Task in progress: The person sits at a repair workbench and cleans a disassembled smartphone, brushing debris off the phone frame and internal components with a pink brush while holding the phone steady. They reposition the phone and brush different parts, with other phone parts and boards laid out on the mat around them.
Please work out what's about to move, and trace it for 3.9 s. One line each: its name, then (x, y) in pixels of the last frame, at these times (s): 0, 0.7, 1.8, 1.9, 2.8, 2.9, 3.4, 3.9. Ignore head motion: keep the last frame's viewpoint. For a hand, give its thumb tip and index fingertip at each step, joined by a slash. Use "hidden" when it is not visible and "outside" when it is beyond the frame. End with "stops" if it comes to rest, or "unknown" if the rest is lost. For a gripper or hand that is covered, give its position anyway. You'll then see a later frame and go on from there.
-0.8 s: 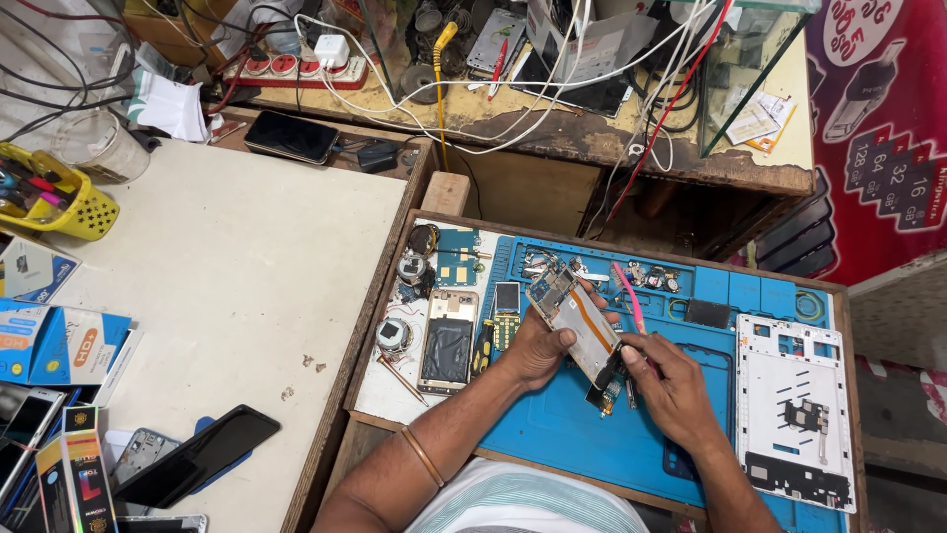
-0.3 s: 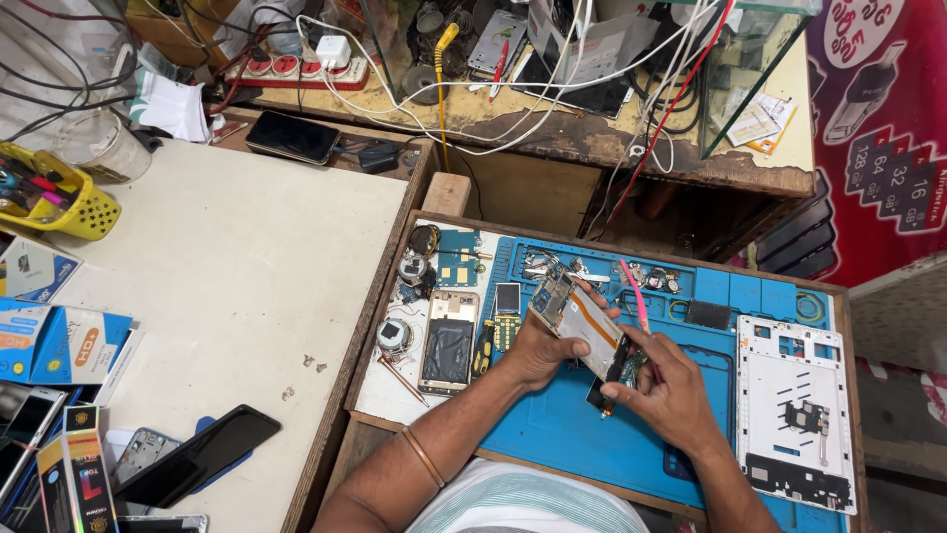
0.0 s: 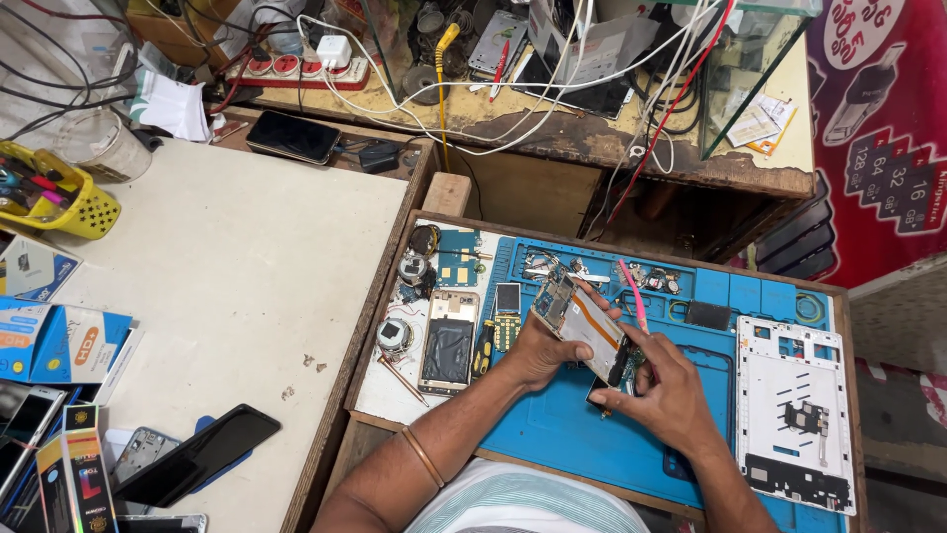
disassembled smartphone with orange flex cable: (582, 326) (584, 327) (586, 329) (586, 329) (577, 310) (568, 305) (558, 304) (568, 313)
pink brush: (639, 305) (636, 307) (637, 308) (638, 308) (655, 311) (657, 308) (633, 318) (622, 323)
left hand: (589, 352)/(591, 292) (592, 355)/(596, 294) (590, 358)/(598, 295) (590, 360)/(598, 294) (555, 315)/(590, 274) (537, 297)/(585, 270) (513, 275)/(588, 275) (531, 280)/(598, 290)
right hand: (593, 402)/(624, 326) (592, 396)/(621, 332) (593, 399)/(623, 333) (593, 397)/(622, 332) (615, 376)/(630, 323) (620, 366)/(631, 321) (643, 352)/(644, 319) (633, 357)/(635, 328)

